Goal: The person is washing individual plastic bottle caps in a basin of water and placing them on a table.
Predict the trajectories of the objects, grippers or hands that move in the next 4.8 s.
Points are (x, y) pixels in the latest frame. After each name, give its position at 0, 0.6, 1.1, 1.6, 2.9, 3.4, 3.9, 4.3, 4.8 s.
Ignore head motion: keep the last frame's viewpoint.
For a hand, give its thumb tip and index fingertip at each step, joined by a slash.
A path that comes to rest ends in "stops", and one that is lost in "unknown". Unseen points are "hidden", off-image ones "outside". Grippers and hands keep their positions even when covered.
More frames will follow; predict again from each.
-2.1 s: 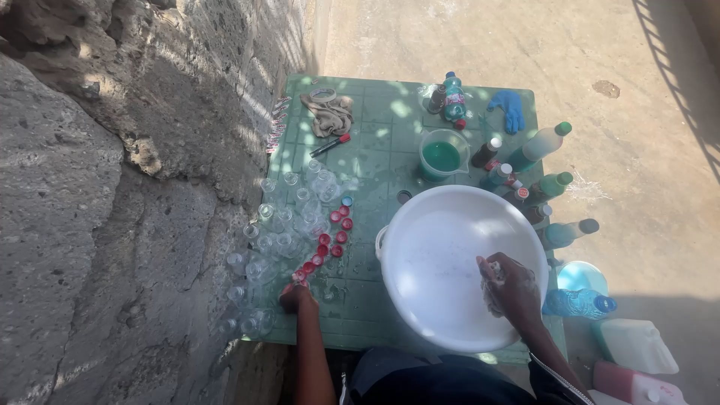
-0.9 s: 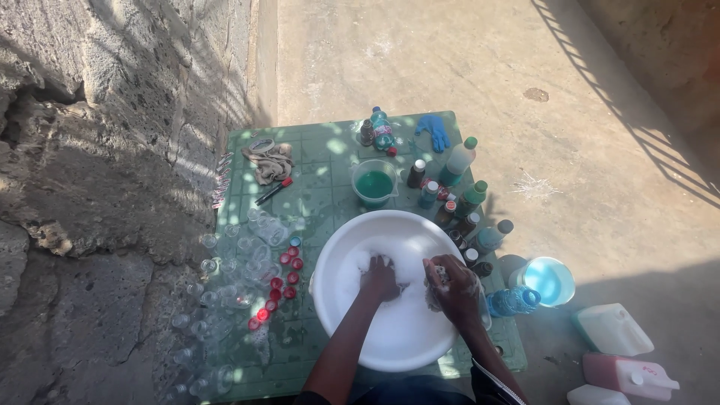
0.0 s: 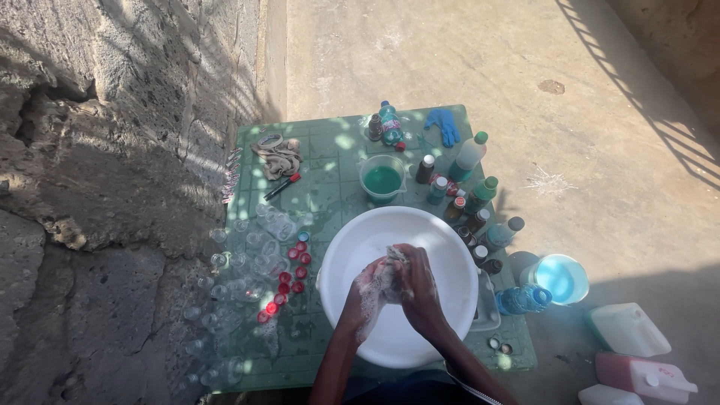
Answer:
soapy scrubbing cloth: (393, 277) (425, 256) (369, 265) (401, 262) (384, 303) (390, 291) (406, 263) (383, 270) (381, 274)
red bottle cap: hidden (376, 274) (376, 275) (377, 276) hidden hidden (360, 271) (358, 292) hidden
left hand: (384, 266)/(395, 255) (379, 271)/(373, 270) (356, 272)/(370, 263) (366, 270)/(376, 265) (362, 278)/(374, 266) (376, 269)/(385, 261) (365, 274)/(362, 260) (360, 280)/(361, 275) (379, 278)/(383, 264)
right hand: (398, 263)/(394, 250) (409, 256)/(417, 251) (360, 272)/(369, 255) (397, 250)/(405, 242) (382, 294)/(376, 296) (383, 283)/(385, 282) (408, 255)/(422, 247) (380, 256)/(373, 264) (378, 263)/(392, 276)

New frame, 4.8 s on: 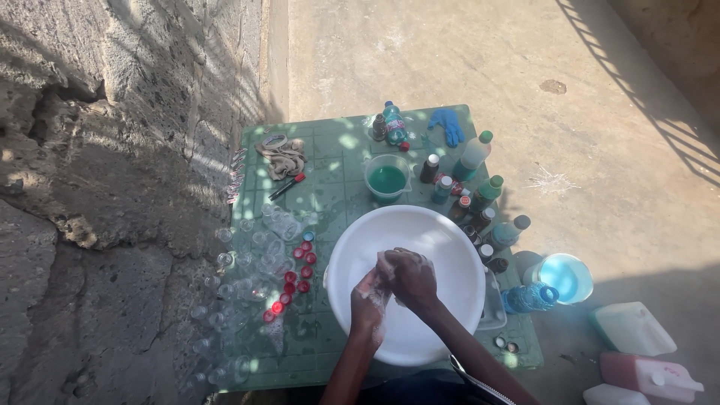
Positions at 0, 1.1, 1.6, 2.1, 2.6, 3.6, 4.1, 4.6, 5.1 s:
soapy scrubbing cloth: (388, 270) (384, 271) (420, 263) (424, 263) (424, 270) (420, 272) (426, 269) (422, 269) (423, 254)
red bottle cap: hidden hidden (386, 279) (393, 275) (253, 286) (260, 316) (263, 327) stops
left hand: (387, 273)/(390, 259) (376, 263)/(386, 253) (395, 284)/(389, 260) (402, 284)/(396, 266) (256, 285)/(251, 272) (275, 326)/(255, 323) (393, 272)/(389, 261) (403, 298)/(402, 302) (386, 273)/(379, 266)
right hand: (386, 259)/(399, 272) (384, 260)/(394, 275) (418, 253)/(426, 269) (421, 253)/(436, 271) (420, 254)/(430, 267) (414, 266)/(424, 271) (423, 242)/(432, 266) (416, 246)/(427, 265) (411, 262)/(412, 243)

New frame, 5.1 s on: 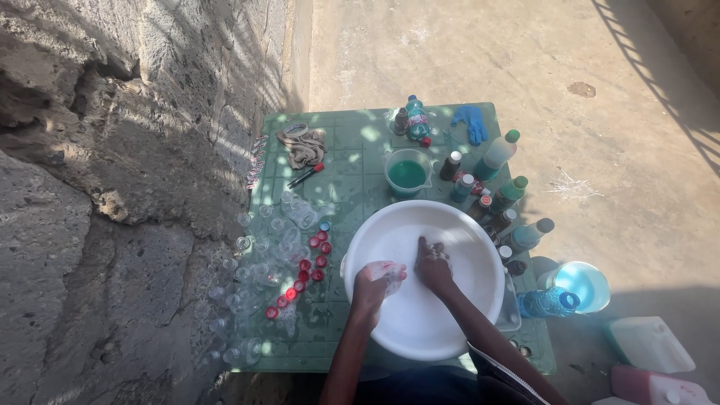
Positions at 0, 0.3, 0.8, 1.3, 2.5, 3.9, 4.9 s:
soapy scrubbing cloth: (434, 253) (407, 252) (399, 256) (409, 254) (406, 271) (404, 285) (424, 296)
red bottle cap: hidden (387, 271) (389, 271) (391, 270) (391, 283) hidden (413, 272)
left hand: (397, 270)/(391, 262) (385, 264)/(381, 259) (400, 268)/(399, 256) (384, 264)/(384, 260) (382, 262)/(388, 261) (383, 269)/(386, 263) (418, 266)/(420, 254)
right hand: (422, 260)/(424, 241) (406, 244)/(401, 238) (405, 253)/(405, 244) (405, 241)/(401, 250) (391, 246)/(405, 265) (404, 288)/(401, 282) (424, 266)/(415, 276)

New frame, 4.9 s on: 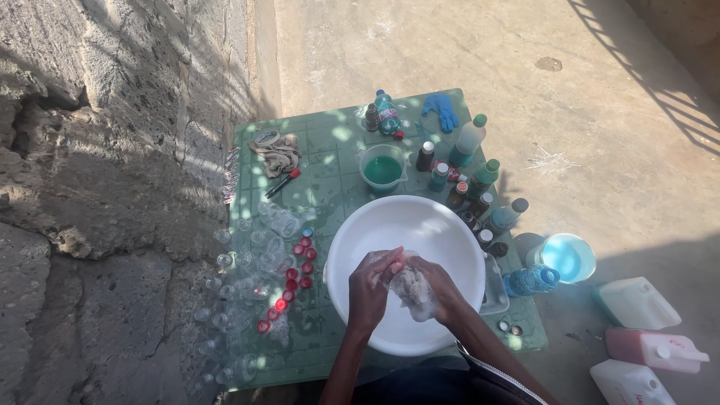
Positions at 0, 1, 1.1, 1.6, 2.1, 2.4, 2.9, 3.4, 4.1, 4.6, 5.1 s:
soapy scrubbing cloth: (412, 289) (398, 251) (389, 250) (396, 272) (392, 270) (401, 265) (431, 256) (434, 256) (429, 265) (432, 274) (432, 281)
red bottle cap: (396, 267) hidden hidden hidden hidden hidden (391, 284) (394, 275) (390, 276) (329, 273) (287, 335)
left hand: (400, 261)/(402, 248) (365, 273)/(362, 261) (362, 275)/(361, 265) (383, 272)/(394, 266) (387, 272)/(394, 271) (379, 270)/(392, 268) (404, 278)/(393, 271) (412, 276)/(390, 268) (384, 258)/(393, 273) (323, 269)/(327, 268) (277, 328)/(279, 329)
right hand: (408, 259)/(401, 271) (393, 251)/(390, 250) (391, 238)/(388, 244) (371, 256)/(372, 260) (374, 258)/(378, 255) (384, 245)/(388, 265) (419, 231)/(422, 251) (422, 230)/(425, 255) (414, 241)/(423, 267) (415, 259)/(424, 280) (419, 270)/(426, 283)

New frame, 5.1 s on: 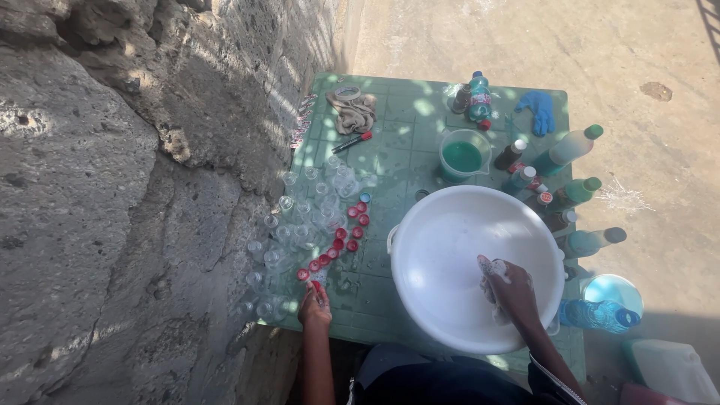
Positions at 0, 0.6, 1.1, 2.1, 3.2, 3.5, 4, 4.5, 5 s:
soapy scrubbing cloth: (493, 282) (488, 281) (510, 269) (487, 259) (455, 261) (455, 266) (457, 266) (456, 282) (458, 276)
left hand: (310, 279)/(311, 281) (315, 279)/(316, 295) (452, 246)/(454, 239) (451, 257)/(445, 242) (434, 246)/(436, 240) (442, 248)/(443, 241) (446, 252)/(448, 246) (462, 255)/(463, 240) (459, 260)/(468, 245)
right hand: (483, 268)/(484, 283) (480, 270)/(479, 284) (503, 245)/(501, 263) (484, 259)/(485, 245) (456, 276)/(458, 275) (459, 273)/(468, 258) (456, 280)/(459, 265) (461, 270)/(450, 268) (465, 263)/(459, 263)

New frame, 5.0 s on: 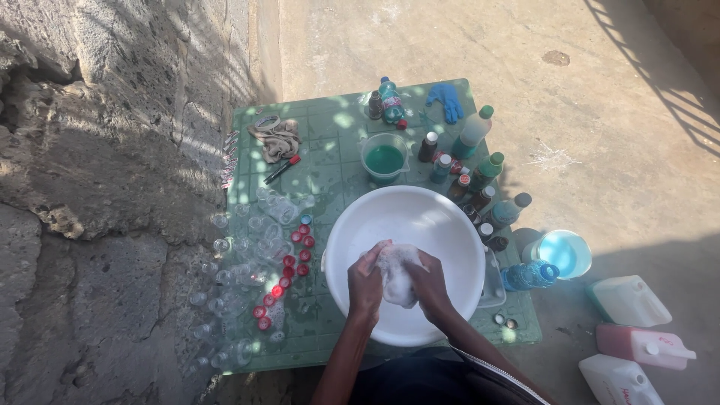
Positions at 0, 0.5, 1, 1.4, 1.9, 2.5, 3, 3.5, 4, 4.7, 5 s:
soapy scrubbing cloth: (397, 273) (411, 273) (407, 239) (381, 257) (404, 234) (388, 251) (403, 242) (393, 245) (389, 250) (401, 257) (380, 261)
red bottle cap: hidden (387, 254) (374, 256) (372, 258) (371, 260) (373, 256) (376, 251) (374, 260) (379, 266) (373, 265) hidden
left hand: (385, 260)/(392, 242) (383, 254)/(391, 250) (369, 257)/(370, 254) (384, 254)/(382, 244) (361, 252)/(374, 246) (364, 253)/(372, 248) (369, 247)/(377, 235) (360, 256)/(366, 252) (372, 256)/(381, 249) (358, 259)/(377, 252) (381, 260)/(391, 256)
right hand: (399, 259)/(397, 261) (406, 258)/(400, 256) (396, 247)/(394, 231) (377, 253)/(380, 229) (403, 243)/(407, 216) (377, 257)/(376, 243) (403, 246)/(403, 231) (382, 241)/(381, 240) (386, 248)/(390, 239) (382, 214)/(384, 240) (365, 234)/(387, 262)

